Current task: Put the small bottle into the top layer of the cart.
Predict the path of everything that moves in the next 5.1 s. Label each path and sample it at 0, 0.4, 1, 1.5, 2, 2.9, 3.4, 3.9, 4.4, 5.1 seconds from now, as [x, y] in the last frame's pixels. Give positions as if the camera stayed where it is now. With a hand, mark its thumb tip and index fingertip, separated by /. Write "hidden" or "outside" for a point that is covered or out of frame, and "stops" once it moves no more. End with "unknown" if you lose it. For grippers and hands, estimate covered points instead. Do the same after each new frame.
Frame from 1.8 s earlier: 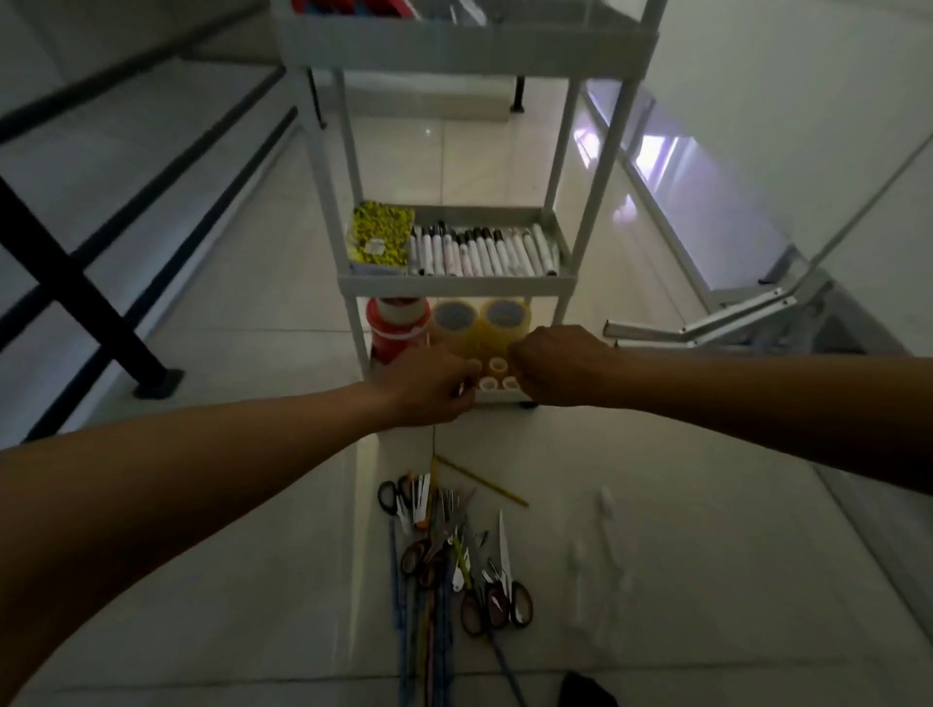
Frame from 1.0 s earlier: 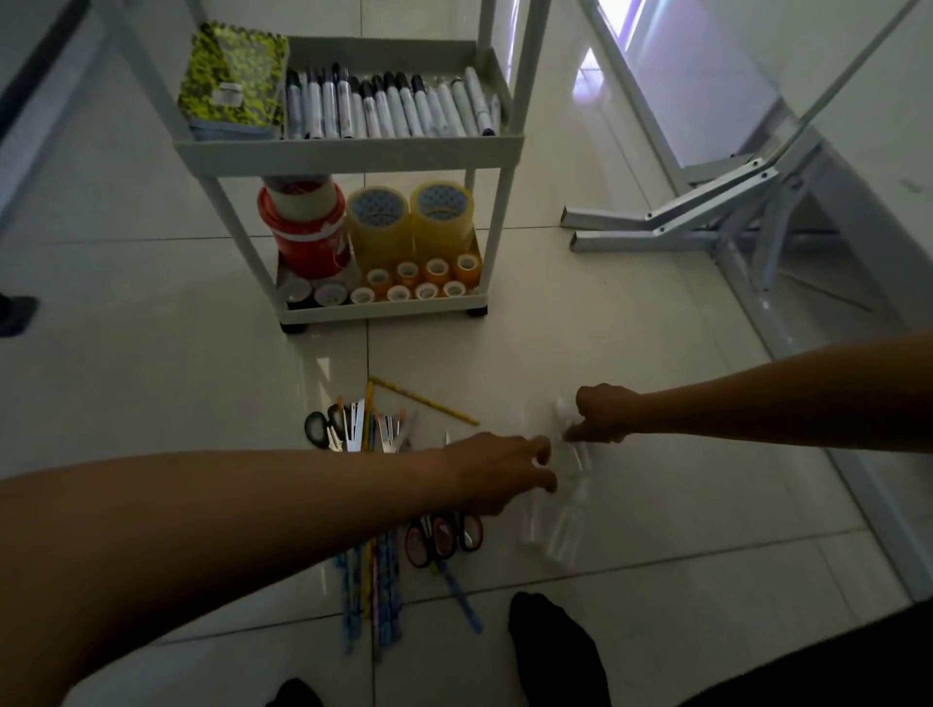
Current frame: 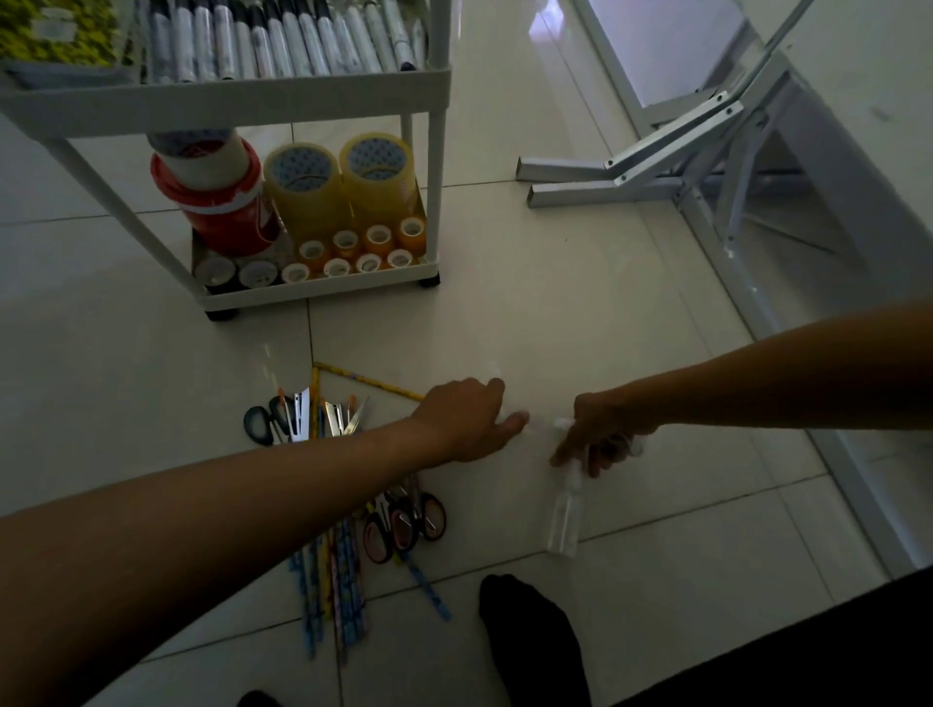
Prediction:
small clear spray bottle: [601, 436] [555, 413] [466, 242] hidden hidden outside outside stops
small clear spray bottle: [525, 424] [465, 395] [385, 214] hidden hidden hidden hidden hidden hidden hidden
small clear spray bottle: [566, 510] [536, 478] [404, 311] outside hidden hidden hidden hidden outside outside
left hand: [528, 416]/[490, 402] [483, 412]/[460, 399] [438, 262]/[434, 237] outside unknown
right hand: [559, 464]/[582, 461] [520, 443]/[533, 430] [416, 235]/[418, 245] unknown

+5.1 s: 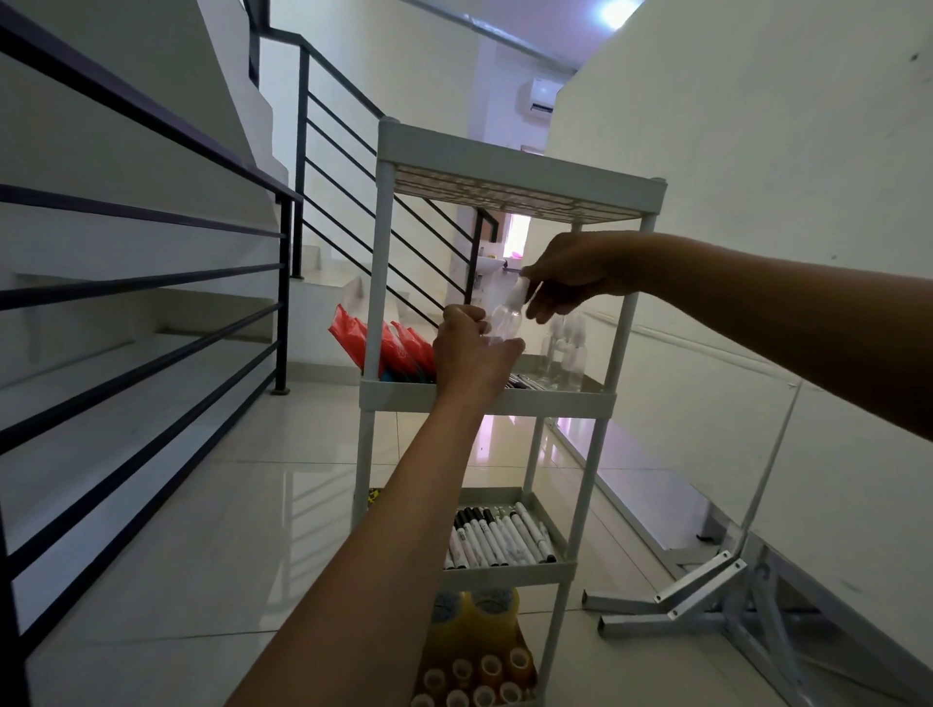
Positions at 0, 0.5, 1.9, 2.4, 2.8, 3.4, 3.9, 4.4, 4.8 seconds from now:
small clear spray bottle: [506, 311] [577, 346] hidden hidden hidden hidden [611, 361] hidden hidden
left hand: [521, 337]/[480, 312] [512, 327]/[489, 312] [499, 354]/[493, 342] [500, 363]/[495, 350] [489, 361]/[489, 352] [537, 387]/[518, 390] [489, 472]/[485, 466] outside outside
right hand: [516, 271]/[523, 298] [563, 309]/[563, 302] [551, 389]/[544, 372] [557, 387]/[549, 373] [540, 368]/[520, 359] [515, 390]/[487, 372] [505, 417]/[494, 397] outside outside

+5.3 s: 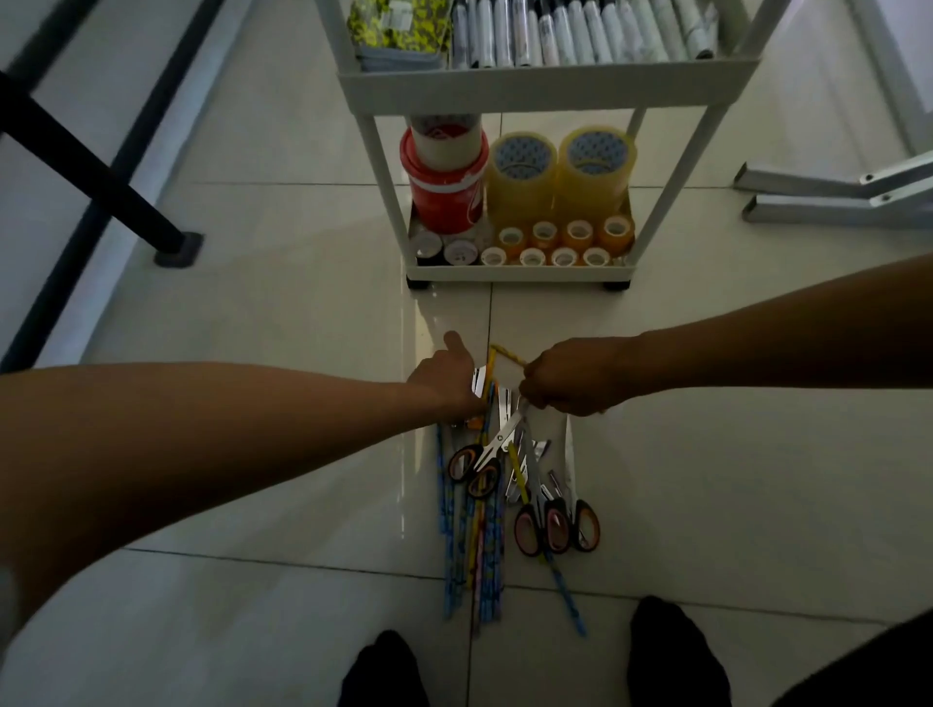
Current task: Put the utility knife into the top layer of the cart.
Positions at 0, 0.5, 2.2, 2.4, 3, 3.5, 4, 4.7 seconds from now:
orange-tipped utility knife: hidden hidden [614, 393] [602, 391] [556, 483] [567, 457] [561, 401] [524, 330]
purple-tipped utility knife: hidden hidden [539, 445] [522, 442] [475, 397] [483, 397] [496, 402] [476, 377]
purple-tipped utility knife: hidden hidden hidden hidden hidden hidden [569, 446] [512, 377]
orange-tipped utility knife: [478, 386] [467, 387] [530, 445] [513, 431] [458, 406] [467, 404] [479, 414] [426, 416]
red and black scissors: [571, 504] [571, 504] [571, 504] [571, 504] [571, 504] [577, 504] [559, 483] [559, 483]
left hand: [490, 404]/[448, 335] [488, 367]/[465, 376] [537, 484]/[517, 423] [521, 460]/[501, 432] [478, 411]/[452, 416] [484, 415]/[461, 415] [503, 424]/[491, 420] [511, 410]/[488, 412]
right hand: [551, 395]/[541, 398] [558, 388]/[532, 383] [633, 401]/[638, 385] [614, 397]/[606, 384] [560, 471]/[526, 487] [593, 462]/[568, 454] [568, 437]/[580, 427] [520, 359]/[537, 365]

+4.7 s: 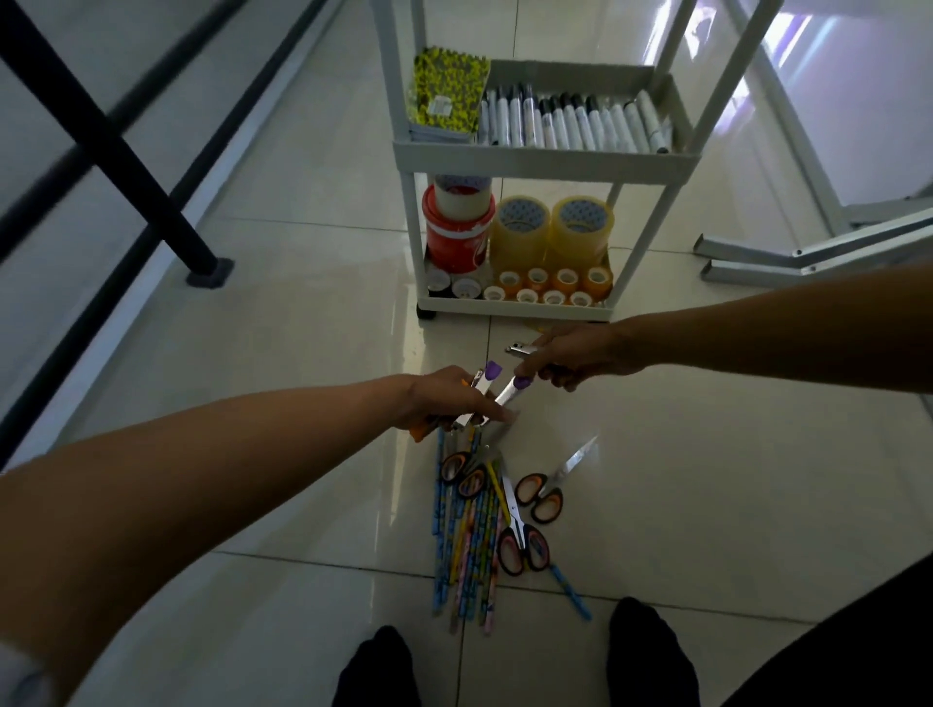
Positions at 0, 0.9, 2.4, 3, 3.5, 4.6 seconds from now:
purple-tipped utility knife: [480, 388] [495, 334] hidden hidden hidden hidden
left hand: [509, 416]/[488, 419] [537, 323]/[534, 350] unknown
right hand: [517, 373]/[531, 381] [519, 361]/[499, 376] unknown

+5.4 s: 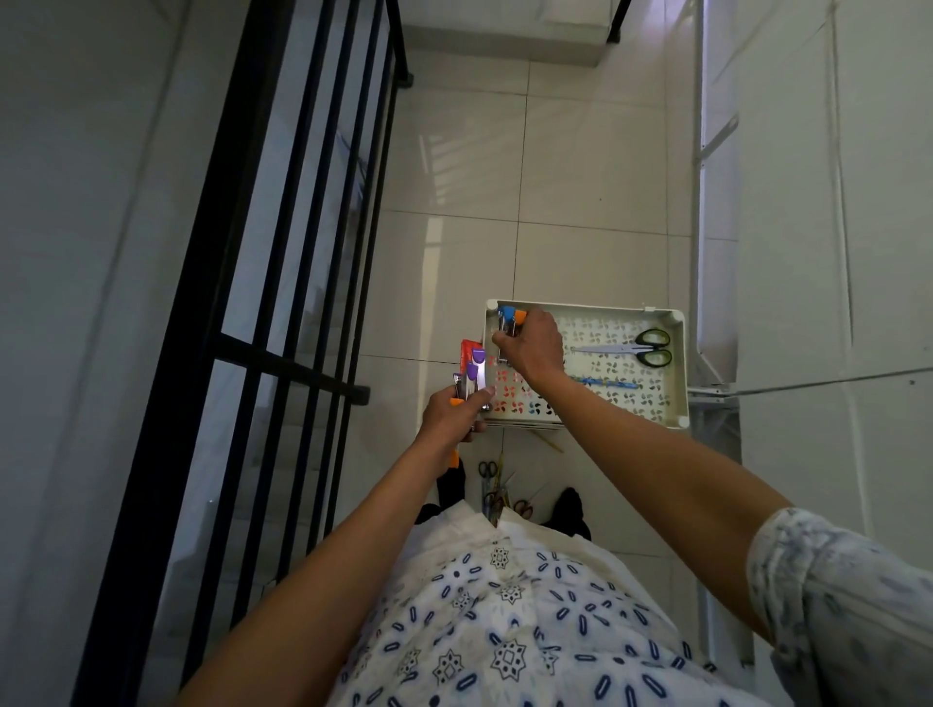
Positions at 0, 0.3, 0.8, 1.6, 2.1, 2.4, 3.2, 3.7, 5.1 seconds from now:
purple-tipped utility knife: [478, 373] [487, 370] [487, 367] [527, 353] [528, 335] stops
purple-tipped utility knife: [471, 383] [477, 381] [478, 375] [511, 370] [489, 367] [495, 363] [527, 355] [555, 339] [543, 330]
orange-tipped utility knife: [455, 426] [460, 425] [460, 419] [487, 415] [475, 417] [477, 412] [507, 408] [495, 408] [548, 341]
left hand: [489, 386]/[484, 386] [493, 387]/[489, 384] [495, 381]/[490, 380] [531, 377]/[524, 377] [500, 364]/[502, 375] [508, 363]/[508, 375] [538, 368]/[544, 366] [520, 376]/[519, 373] [527, 345]/[516, 333]
right hand: [500, 335]/[519, 329] [504, 328]/[525, 315] [526, 320]/[525, 324] [530, 355]/[524, 360] [529, 330]/[532, 333] [533, 325]/[533, 330] [532, 353]/[520, 363] [554, 324]/[554, 331] [555, 366]/[550, 363]

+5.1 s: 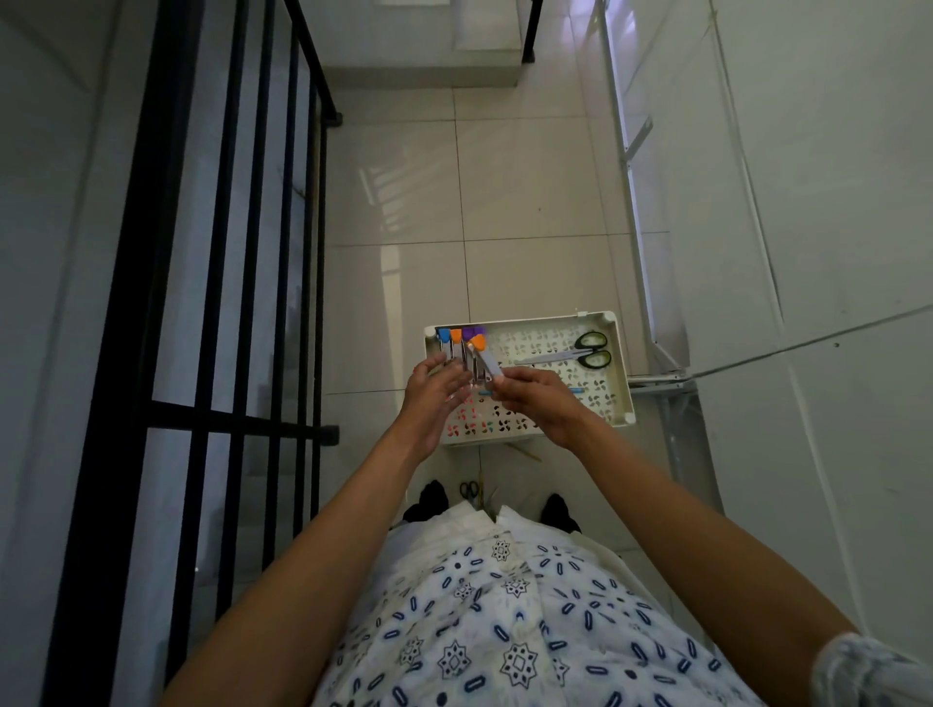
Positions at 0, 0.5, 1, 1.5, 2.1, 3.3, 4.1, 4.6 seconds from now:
orange-tipped utility knife: [485, 359] [511, 353] [491, 351] [492, 354] [492, 350] [500, 347] [463, 359] [472, 362]
left hand: [464, 366]/[455, 356] [459, 396]/[461, 390] [465, 397]/[465, 387] [469, 401]/[469, 392] [475, 396]/[475, 388] [500, 385]/[490, 370] [476, 384]/[473, 366] [481, 394]/[484, 376]
right hand: [495, 383]/[491, 380] [507, 377]/[508, 379] [488, 369]/[498, 366] [492, 371]/[504, 367] [490, 370]/[499, 372] [498, 365]/[506, 373] [499, 367]/[514, 365] [502, 399]/[512, 388]

